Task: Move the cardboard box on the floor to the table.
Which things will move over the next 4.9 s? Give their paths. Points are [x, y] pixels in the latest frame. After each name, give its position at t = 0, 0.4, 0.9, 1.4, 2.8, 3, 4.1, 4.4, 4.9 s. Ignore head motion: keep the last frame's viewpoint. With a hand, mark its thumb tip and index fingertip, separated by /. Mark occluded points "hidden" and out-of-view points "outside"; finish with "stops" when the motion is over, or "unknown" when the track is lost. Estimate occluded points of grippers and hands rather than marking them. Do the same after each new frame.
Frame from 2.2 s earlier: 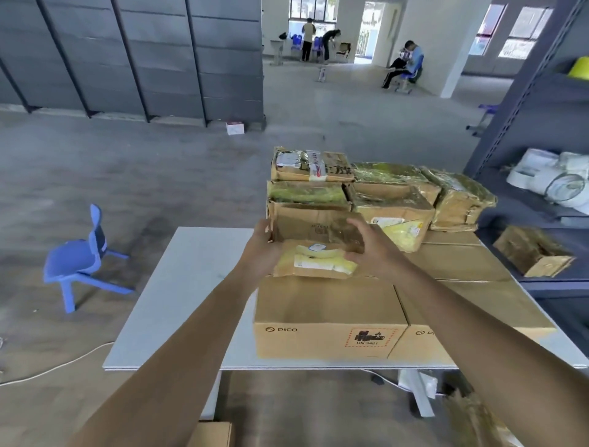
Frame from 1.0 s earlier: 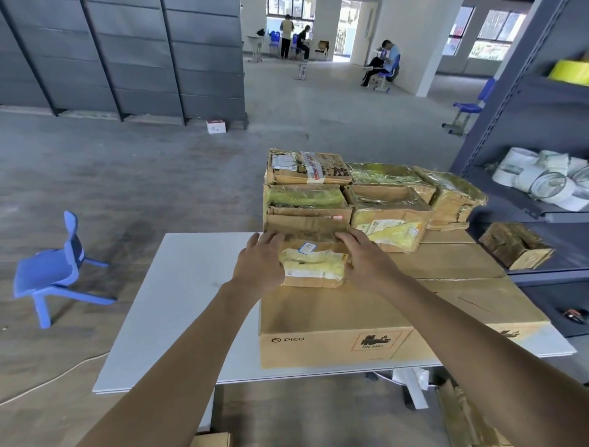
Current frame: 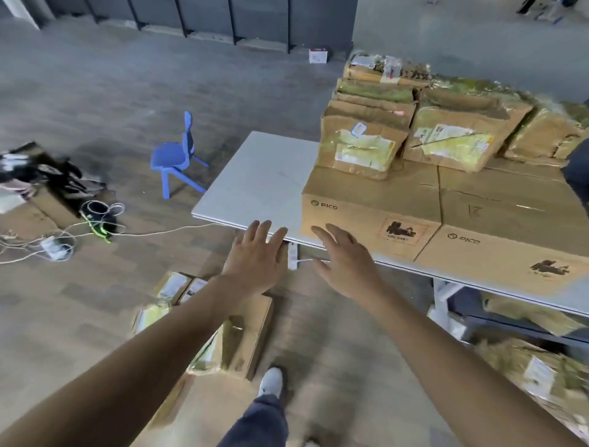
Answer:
taped cardboard box with torn barcode label: [210, 348] [210, 348] [210, 348] [216, 340] [350, 200] [400, 196] [468, 158] [456, 156] [452, 154]
left hand: [275, 252]/[283, 224] [213, 310]/[212, 283] [197, 338]/[196, 324] [205, 355]/[201, 345] [299, 194]/[281, 147] [348, 191]/[361, 127] [438, 131]/[441, 120] [401, 130]/[407, 107] [398, 140]/[402, 123]
right hand: [314, 257]/[315, 225] [248, 313]/[254, 288] [214, 347]/[221, 336] [215, 358]/[224, 353] [384, 222]/[398, 193] [440, 224]/[454, 184] [500, 161]/[507, 131] [491, 156]/[497, 129] [478, 155]/[489, 128]

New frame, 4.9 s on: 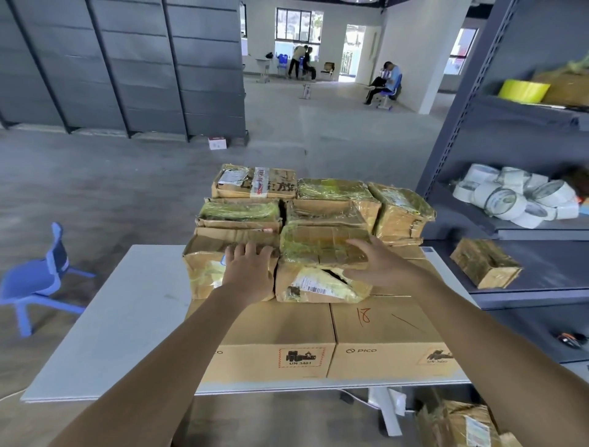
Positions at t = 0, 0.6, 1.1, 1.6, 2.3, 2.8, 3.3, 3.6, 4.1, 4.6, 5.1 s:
left hand: [265, 268]/[268, 247] [276, 229]/[268, 213] [278, 235]/[269, 219] [260, 235]/[261, 219] [273, 240]/[275, 218] [240, 333]/[236, 296] outside outside outside outside outside
right hand: [342, 273]/[345, 240] [353, 235]/[370, 223] [349, 233]/[360, 230] [334, 233]/[343, 219] [321, 247]/[325, 227] [289, 325]/[283, 296] outside outside outside outside outside

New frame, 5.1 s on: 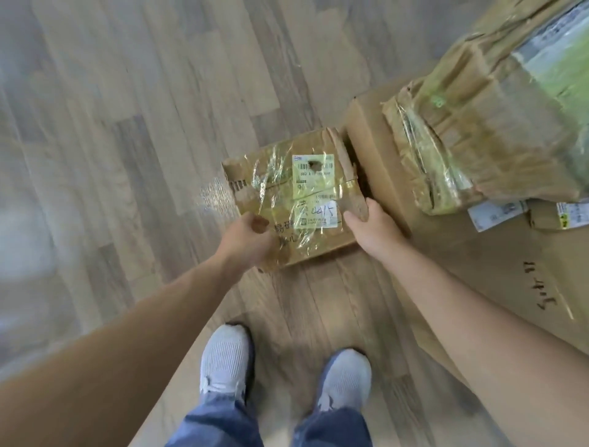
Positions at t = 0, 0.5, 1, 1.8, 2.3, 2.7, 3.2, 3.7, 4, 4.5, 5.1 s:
wide cardboard box with green label marked 4415: [294, 198] [164, 73] hidden hidden hidden hidden hidden hidden hidden hidden hidden
left hand: [269, 233]/[267, 223] outside unknown
right hand: [347, 210]/[362, 198] [423, 49]/[457, 108] unknown

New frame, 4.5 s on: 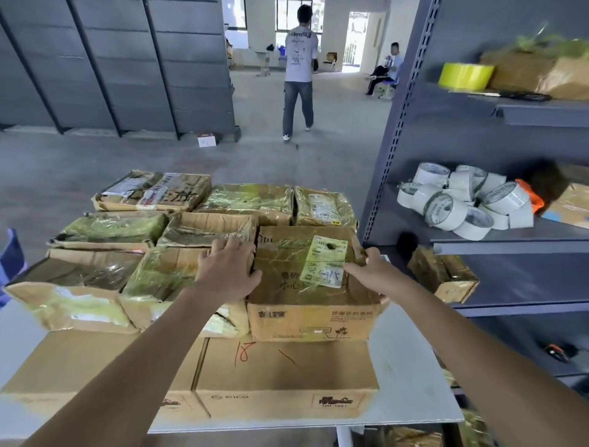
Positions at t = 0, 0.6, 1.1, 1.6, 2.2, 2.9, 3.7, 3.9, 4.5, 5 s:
wide cardboard box with green label marked 4415: [311, 281] [319, 285] [320, 284] [320, 282] [317, 288] [318, 290] [315, 293] [314, 291] [313, 280] [313, 280]
left hand: [261, 268]/[254, 246] [302, 311]/[312, 261] [295, 317]/[317, 260] [308, 297]/[317, 258] [290, 232]/[286, 208] [290, 233]/[294, 203] [301, 225]/[305, 210] [301, 226]/[305, 208] [302, 279]/[302, 266] [286, 292]/[286, 273]
right hand: [344, 262]/[359, 257] [305, 222]/[304, 205] [308, 217]/[277, 210] [299, 218]/[279, 210] [318, 226]/[316, 215] [338, 224]/[350, 212] [339, 231]/[346, 224] [340, 230]/[355, 222] [329, 260]/[339, 245] [328, 281]/[336, 257]

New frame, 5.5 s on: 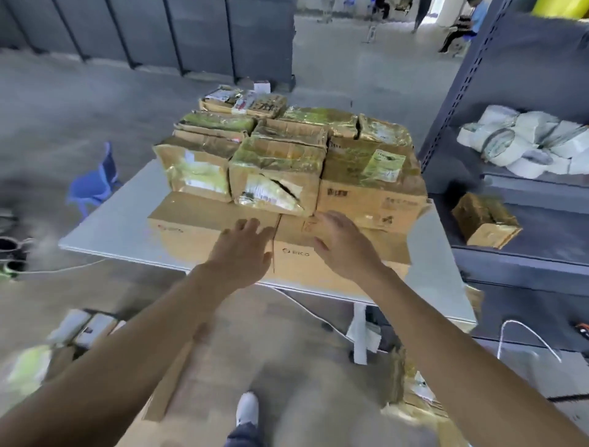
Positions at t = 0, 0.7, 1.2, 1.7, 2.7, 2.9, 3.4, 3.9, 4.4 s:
crumpled cardboard box wrapped in yellow tape: [37, 367] [37, 367] [37, 367] [37, 367] outside outside [12, 281] [112, 258] [155, 193]
left hand: [271, 250]/[272, 226] outside outside outside outside outside outside/[3, 244] [79, 244]/[88, 213] [125, 195]/[125, 169]
right hand: [314, 235]/[318, 211] [65, 352]/[69, 318] outside [0, 338]/[13, 322] [3, 320]/[30, 309] outside/[24, 279] [28, 268]/[68, 240] [131, 246]/[177, 224] [179, 210]/[188, 216]

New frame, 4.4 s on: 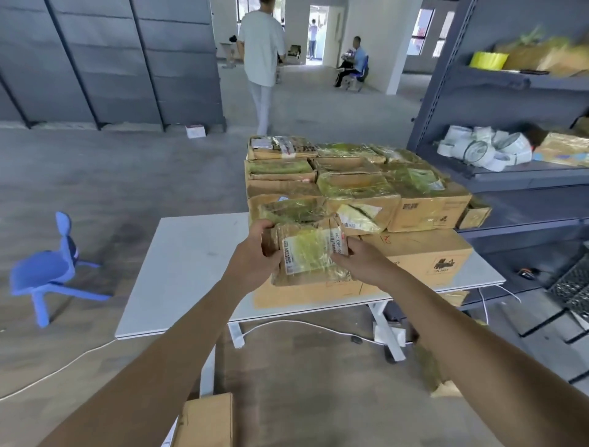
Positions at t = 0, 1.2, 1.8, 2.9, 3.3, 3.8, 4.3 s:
crumpled cardboard box wrapped in yellow tape: [306, 241] [282, 233] stops
left hand: [277, 252]/[274, 227] [268, 259]/[260, 244] [267, 209]/[261, 188] [274, 204]/[266, 185] [269, 211]/[262, 194] [241, 264]/[230, 239] [152, 444]/[134, 408]
right hand: [329, 252]/[333, 255] [311, 252]/[315, 250] [304, 247]/[304, 211] [309, 240]/[316, 217] [313, 240]/[317, 215] [304, 269]/[307, 241] [246, 384]/[244, 343]

